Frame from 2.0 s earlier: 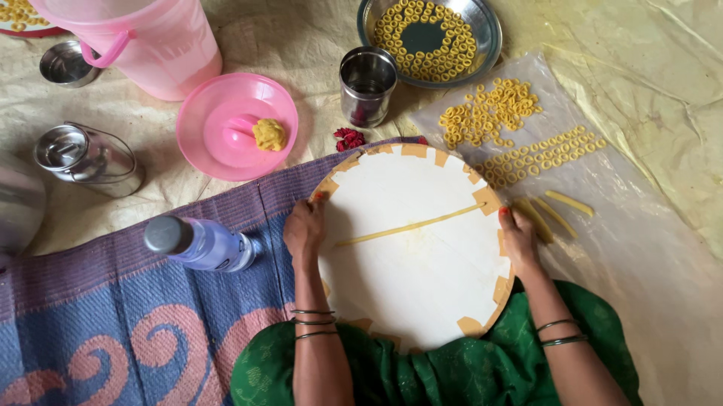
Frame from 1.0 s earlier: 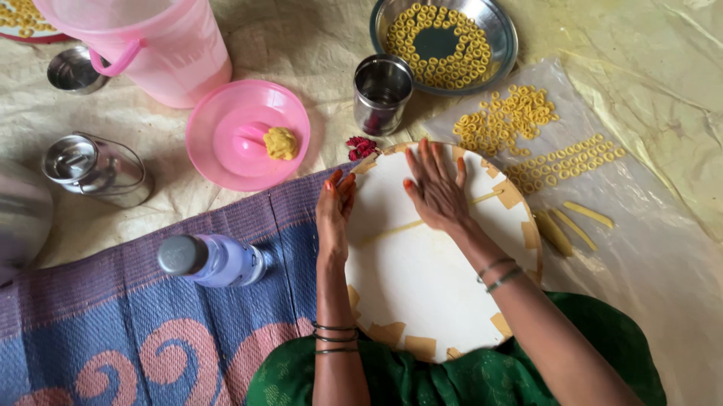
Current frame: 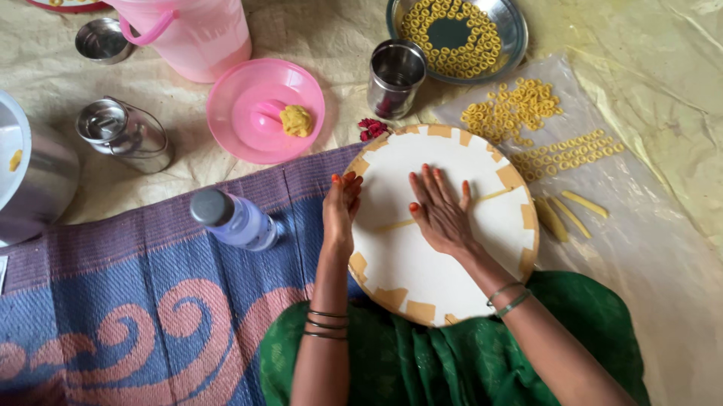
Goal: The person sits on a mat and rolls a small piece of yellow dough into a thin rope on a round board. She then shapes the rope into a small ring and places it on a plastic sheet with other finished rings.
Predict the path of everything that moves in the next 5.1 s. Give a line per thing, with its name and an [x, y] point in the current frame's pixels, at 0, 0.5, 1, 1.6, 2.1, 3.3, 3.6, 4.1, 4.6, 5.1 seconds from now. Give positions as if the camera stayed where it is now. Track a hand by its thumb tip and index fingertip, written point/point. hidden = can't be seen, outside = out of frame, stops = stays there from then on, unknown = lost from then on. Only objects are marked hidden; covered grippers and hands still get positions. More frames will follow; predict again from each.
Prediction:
long yellow dough rope: [445, 210] [437, 194] [448, 215] [450, 221] [438, 203] [452, 233] [433, 210] [449, 231] [437, 218] [433, 210]
left hand: [334, 178]/[354, 176] [332, 162]/[354, 159] [333, 159]/[355, 155] [333, 160]/[356, 155] [326, 162]/[347, 155] [314, 162]/[335, 154] [312, 165]/[335, 156] [313, 162]/[338, 153] [310, 163]/[336, 155] [305, 162]/[334, 154]
right hand: [412, 204]/[414, 174] [400, 158]/[408, 129] [395, 206]/[399, 173] [401, 220]/[401, 187] [368, 172]/[374, 139] [377, 252]/[376, 213] [355, 187]/[360, 151] [368, 252]/[365, 214] [350, 220]/[352, 184] [346, 189]/[349, 158]

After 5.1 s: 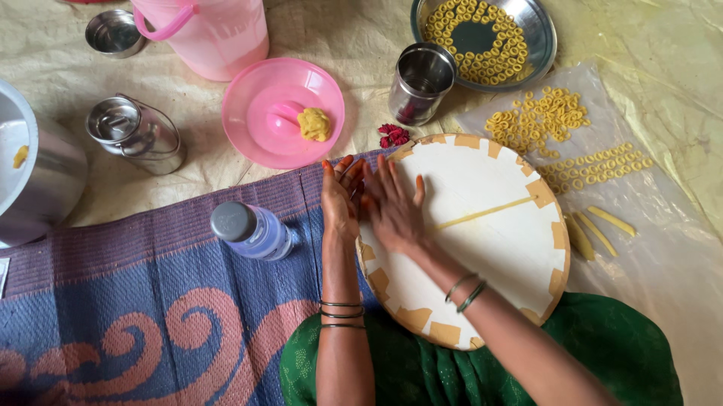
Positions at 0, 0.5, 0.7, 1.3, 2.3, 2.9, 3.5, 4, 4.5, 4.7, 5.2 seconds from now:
long yellow dough rope: [454, 221] [472, 244] [467, 232] [466, 242] [452, 213] [457, 223] [433, 225] [429, 225] [433, 225] [433, 225] [440, 223]
short yellow dough strip: hidden hidden hidden hidden hidden hidden [514, 198] [429, 142] [453, 148] stops
left hand: [324, 165]/[353, 156] [331, 163]/[358, 155] [331, 163]/[358, 155] [332, 162]/[359, 155] [441, 198]/[442, 191] [468, 219]/[465, 211] [472, 221]/[468, 211] [477, 230]/[469, 213] [426, 184]/[426, 176] [420, 182]/[419, 174] [397, 167]/[394, 158]
right hand: [366, 196]/[370, 162] [414, 249]/[414, 210] [403, 218]/[407, 182] [395, 263]/[393, 224] [473, 218]/[469, 206] [480, 219]/[476, 212] [505, 197]/[503, 190] [469, 128]/[462, 125] [488, 137]/[487, 134] [493, 140]/[489, 138] [471, 231]/[470, 215]

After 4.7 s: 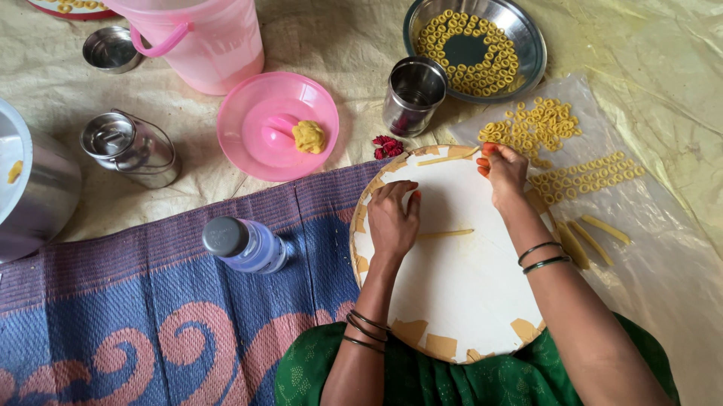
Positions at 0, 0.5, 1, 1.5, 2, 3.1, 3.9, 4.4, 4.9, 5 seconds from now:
long yellow dough rope: [428, 236] [436, 234] [465, 238] [462, 223] [471, 260] [461, 251] [463, 265] [449, 216] [461, 265] [458, 252]
left hand: [415, 194]/[414, 185] [392, 179]/[389, 170] [384, 178]/[385, 172] [374, 176]/[386, 172] [374, 175]/[387, 171] [364, 173]/[376, 168] [360, 172]/[375, 164] [356, 172]/[372, 164] [366, 172]/[379, 167] [369, 173]/[383, 168]
right hand: [488, 150]/[484, 148] [468, 241]/[467, 225] [510, 234]/[503, 223] [410, 192]/[421, 157] [415, 283]/[417, 243] [402, 260]/[402, 224] [404, 295]/[405, 254] [407, 176]/[410, 144] [425, 287]/[426, 244] [417, 256]/[417, 220]

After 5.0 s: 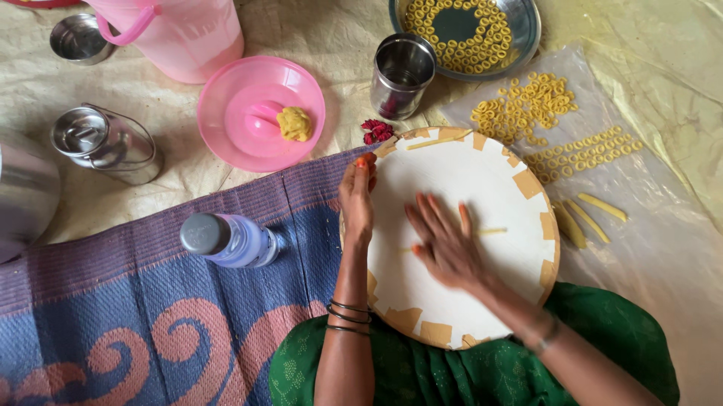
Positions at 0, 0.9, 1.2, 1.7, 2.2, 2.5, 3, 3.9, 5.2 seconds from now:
long yellow dough rope: [453, 239] [455, 245] [447, 203] [462, 255] [450, 202] [463, 234] [463, 206] [469, 213] [464, 194]
right hand: [412, 244]/[411, 206] [420, 256]/[423, 213] [418, 156]/[425, 122] [457, 270]/[457, 227] [433, 157]/[436, 125] [463, 222]/[466, 185] [455, 173]/[463, 137] [472, 187]/[486, 151] [443, 149]/[452, 118]

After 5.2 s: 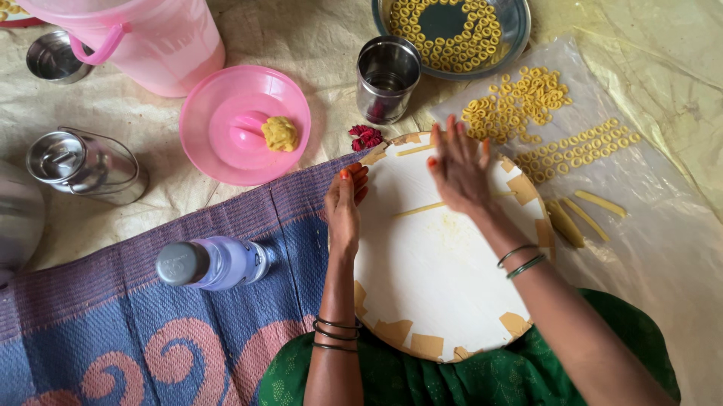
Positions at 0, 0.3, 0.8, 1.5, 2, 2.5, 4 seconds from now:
long yellow dough rope: [454, 203] [461, 237] [454, 216] [462, 246] [454, 230] [451, 224] [454, 249]
right hand: [430, 158]/[438, 125] [442, 235]/[443, 197] [415, 187]/[421, 150] [416, 249]/[414, 211] [399, 220]/[401, 182] [387, 209]/[387, 171] [393, 271]/[388, 228]

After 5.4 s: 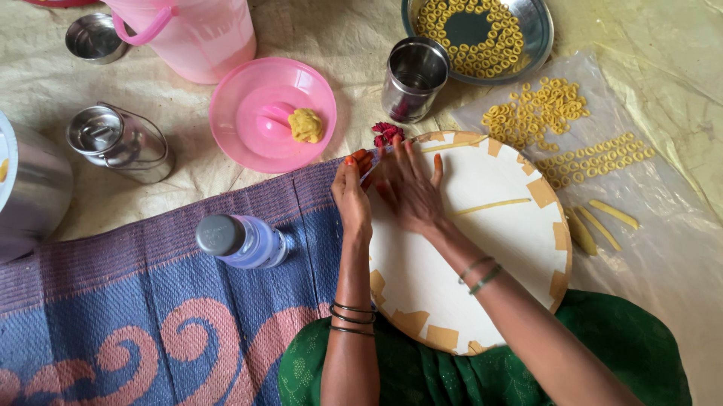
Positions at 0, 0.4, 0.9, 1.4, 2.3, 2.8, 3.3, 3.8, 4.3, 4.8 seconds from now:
long yellow dough rope: [456, 213] [472, 255] [462, 214] [469, 256] [477, 248] [465, 202] [479, 240] [477, 220] [478, 226] [481, 232]
right hand: [378, 185]/[384, 148] [400, 282]/[396, 243] [412, 168]/[418, 131] [464, 257]/[461, 217] [481, 247]/[478, 209] [461, 157]/[467, 124] [493, 217]/[494, 183] [488, 183]/[491, 150] [491, 190]/[492, 157] [494, 209]/[492, 175]

